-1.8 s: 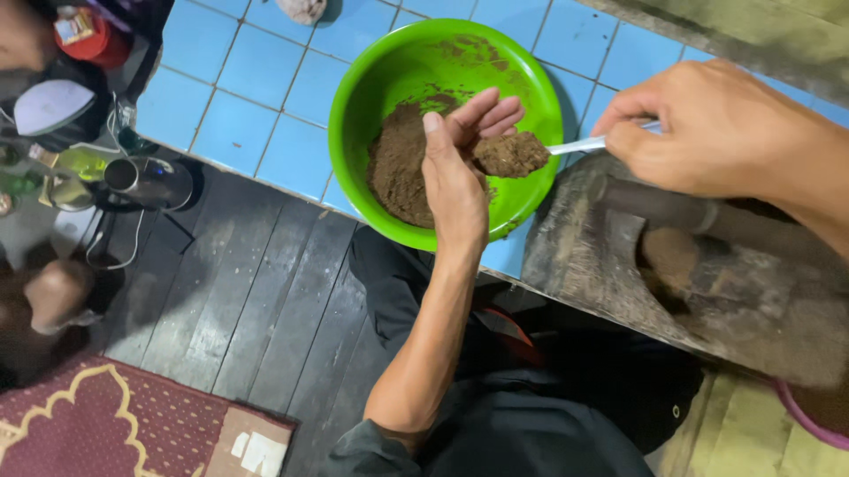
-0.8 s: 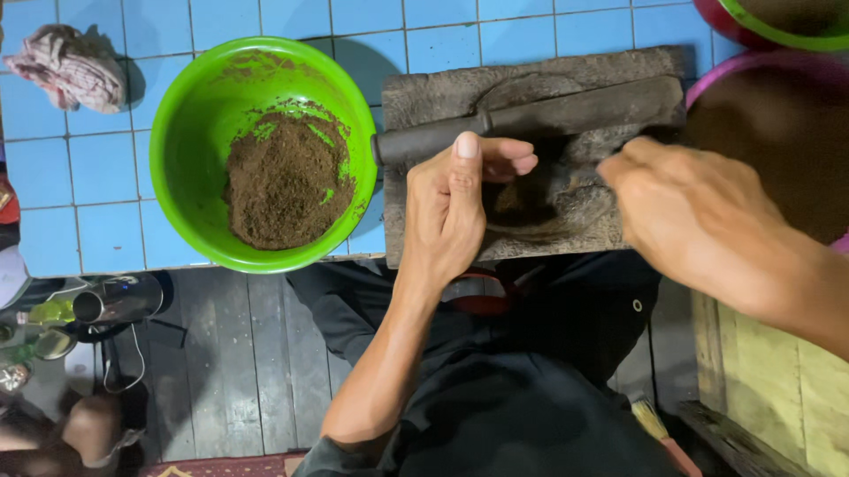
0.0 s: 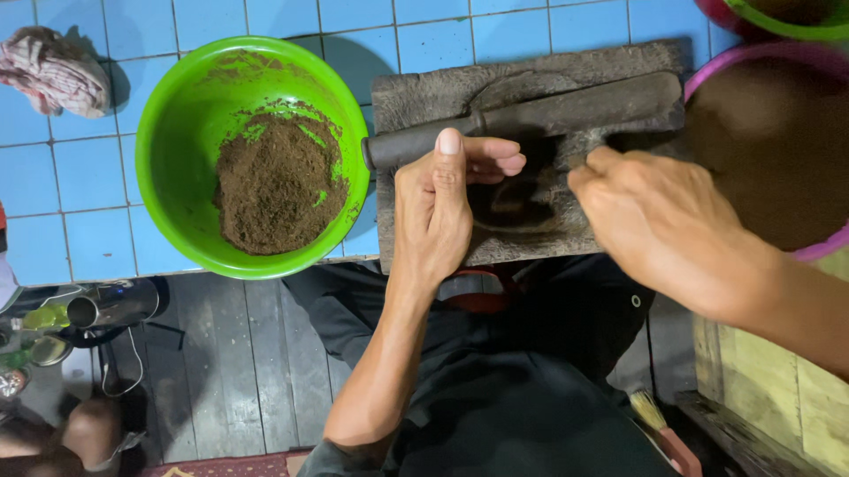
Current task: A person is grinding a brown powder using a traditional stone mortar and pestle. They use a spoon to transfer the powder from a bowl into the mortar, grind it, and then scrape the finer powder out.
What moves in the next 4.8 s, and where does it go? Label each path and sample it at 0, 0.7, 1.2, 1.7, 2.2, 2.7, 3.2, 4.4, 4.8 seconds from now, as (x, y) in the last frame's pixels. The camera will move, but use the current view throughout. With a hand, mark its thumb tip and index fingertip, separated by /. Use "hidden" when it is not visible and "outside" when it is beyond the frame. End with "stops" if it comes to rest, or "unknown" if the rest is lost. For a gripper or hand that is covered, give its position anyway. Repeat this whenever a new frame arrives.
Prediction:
metal spoon: (560, 170) (572, 175) (573, 144) (598, 175) (391, 139) (298, 204) (316, 207) stops
long dark pestle: (525, 122) (525, 122) (525, 122) (525, 122) (525, 122) (525, 122) (525, 122) (472, 76) (653, 76)
left hand: (447, 140)/(516, 153) (445, 138)/(515, 152) (440, 142)/(512, 154) (430, 140)/(500, 143) (71, 239)/(182, 185) (87, 240)/(160, 198) (150, 208)/(210, 179) (268, 83)/(315, 24) (497, 122)/(511, 110)
right hand: (613, 191)/(608, 205) (644, 197)/(633, 187) (638, 181)/(628, 179) (681, 178)/(648, 166) (438, 119)/(413, 126) (306, 217)/(310, 202) (335, 214)/(335, 197) (449, 109)/(461, 78) (609, 71)/(638, 59)

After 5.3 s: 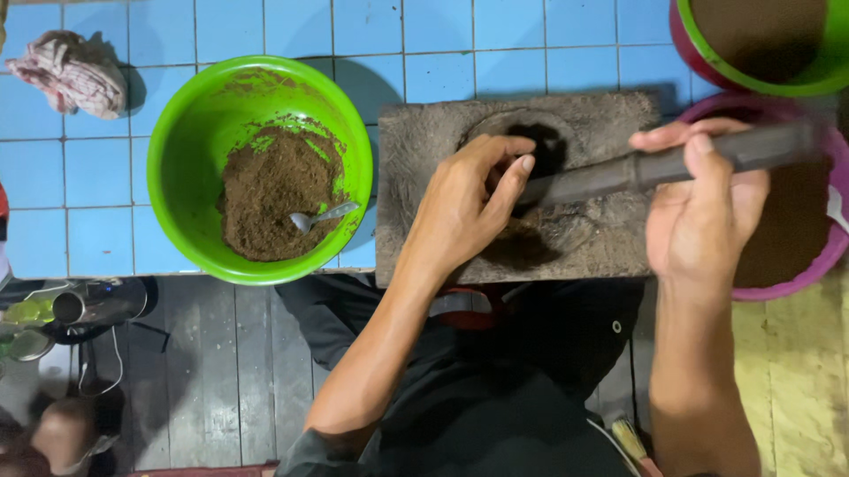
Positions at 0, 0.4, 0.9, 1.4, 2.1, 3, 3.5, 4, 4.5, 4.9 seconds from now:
metal spoon: (324, 216) (324, 216) (324, 216) (338, 207) (220, 188) (483, 145) (479, 147) (404, 153) (503, 134) (528, 142)
long dark pestle: (650, 168) (656, 169) (556, 190) (556, 190) (556, 190) (647, 178) (628, 200) (624, 210) (653, 213) (666, 222)
left hand: (525, 163)/(533, 151) (527, 160)/(537, 151) (407, 180)/(424, 160) (321, 212)/(330, 201) (233, 187)/(240, 185) (488, 147)/(488, 145) (476, 153)/(461, 163) (419, 160)/(409, 174) (502, 149)/(487, 159) (518, 160)/(506, 160)
right hand: (694, 139)/(696, 129) (766, 136)/(838, 101) (555, 161)/(570, 148) (319, 230)/(307, 227) (324, 223)/(315, 220) (687, 143)/(696, 148) (714, 185)/(690, 215) (690, 229)/(669, 231) (735, 204)/(713, 235) (781, 236)/(746, 271)

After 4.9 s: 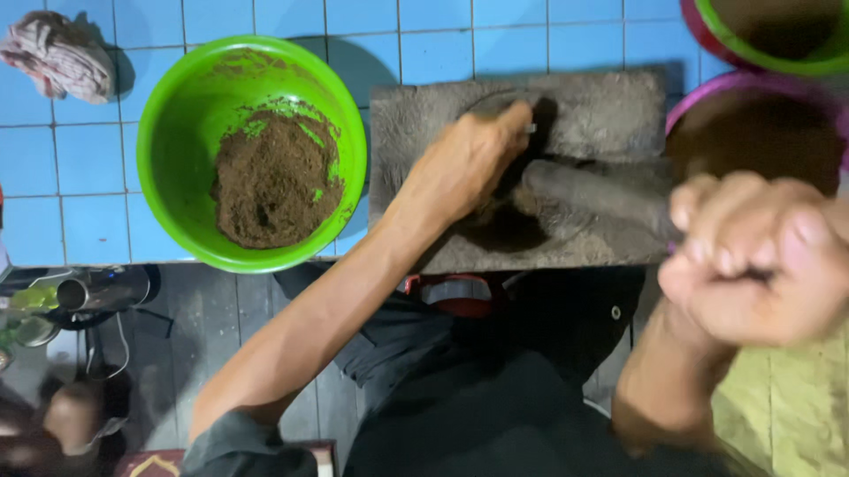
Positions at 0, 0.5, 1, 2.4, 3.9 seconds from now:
metal spoon: (528, 129) (543, 171) (491, 145) (467, 150) (258, 189)
long dark pestle: (670, 212) (680, 247) (670, 232) (649, 192) hidden
left hand: (518, 147)/(505, 147) (498, 200)/(522, 179) (494, 151)/(479, 161) (456, 142)/(465, 131) (235, 180)/(248, 179)
right hand: (790, 227)/(752, 263) (773, 284)/(774, 314) (799, 252)/(757, 282) (669, 151)/(679, 161) (285, 177)/(290, 179)

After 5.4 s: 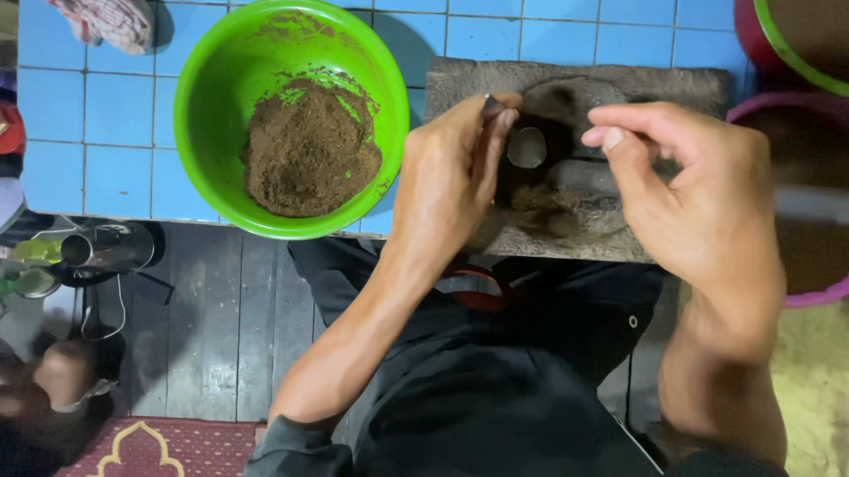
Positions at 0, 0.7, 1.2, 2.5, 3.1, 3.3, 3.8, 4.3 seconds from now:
metal spoon: (511, 127) (256, 112) (304, 142) (509, 138) (532, 132) (544, 136) (524, 137) (611, 119)
long dark pestle: (716, 193) (716, 193) (716, 193) (716, 193) (716, 193) (716, 193) (696, 196) (727, 245)
left hand: (506, 118)/(515, 112) (226, 108)/(244, 98) (276, 129)/(290, 126) (514, 149)/(526, 132) (532, 138)/(546, 115) (544, 140)/(559, 116) (527, 138)/(545, 115) (593, 124)/(595, 125)
right hand: (615, 130)/(591, 119) (384, 113)/(370, 114) (350, 115)/(350, 120) (607, 144)/(583, 132) (765, 252)/(755, 257) (785, 230)/(844, 222) (788, 149)/(792, 163) outside/(847, 299)

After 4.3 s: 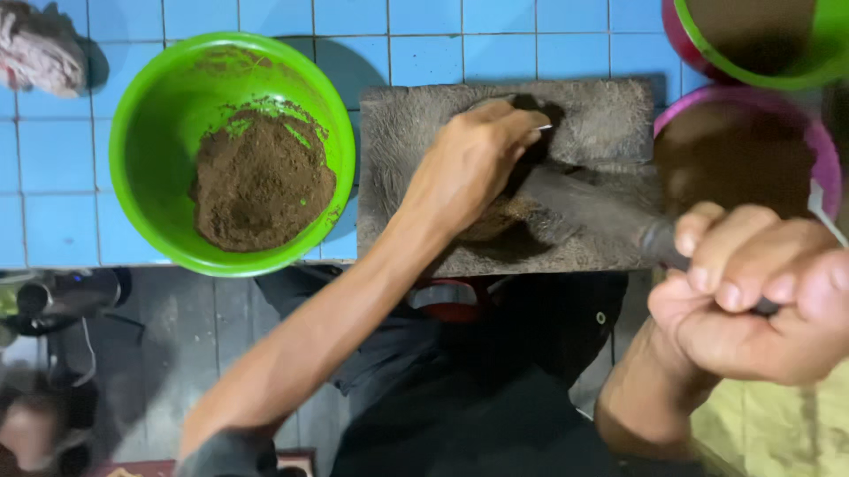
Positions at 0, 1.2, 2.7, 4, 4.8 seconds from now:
metal spoon: (543, 129) (469, 139) (507, 140) (497, 148) (485, 155)
long dark pestle: (667, 242) (612, 201) (651, 248) (604, 215) (596, 223)
left hand: (526, 134)/(529, 135) (469, 130)/(484, 113) (495, 150)/(511, 148) (494, 155)/(516, 146) (478, 157)/(499, 141)
right hand: (823, 264)/(771, 295) (670, 153)/(647, 203) (779, 274)/(713, 310) (649, 196)/(643, 250) (652, 208)/(642, 257)

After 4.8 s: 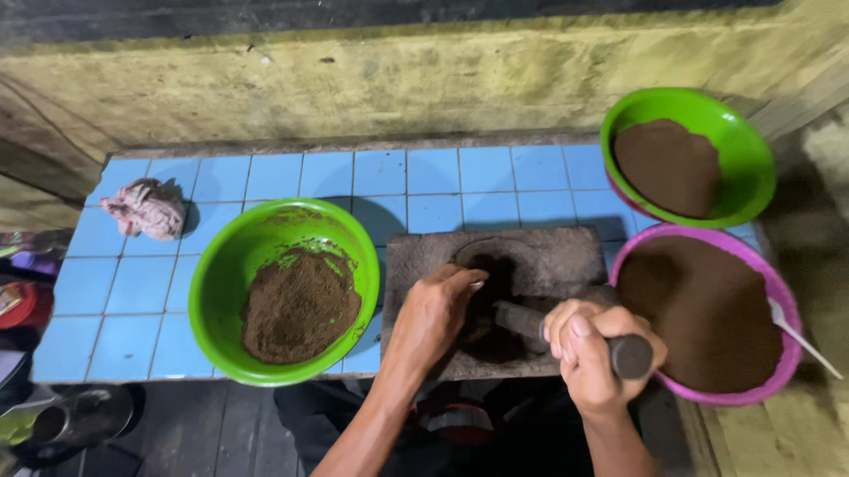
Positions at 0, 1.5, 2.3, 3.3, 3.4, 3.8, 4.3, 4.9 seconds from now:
metal spoon: (476, 285) (488, 307) (481, 289) (456, 283) (454, 287) (463, 300) (503, 333) (485, 291)
long dark pestle: (560, 333) (606, 363) (599, 356) (536, 317) (554, 328) (581, 351) (615, 376) (608, 384)
left hand: (471, 286)/(485, 275) (485, 308)/(497, 299) (479, 291)/(484, 277) (455, 289)/(463, 275) (454, 287)/(462, 273) (456, 304)/(467, 286) (487, 332)/(492, 330) (475, 295)/(480, 298)
right hand: (575, 315)/(579, 350) (663, 372)/(661, 393) (593, 354)/(659, 375) (584, 323)/(563, 344) (601, 320)/(591, 342) (597, 350)/(638, 362) (723, 435)/(690, 438) (720, 441)/(675, 447)

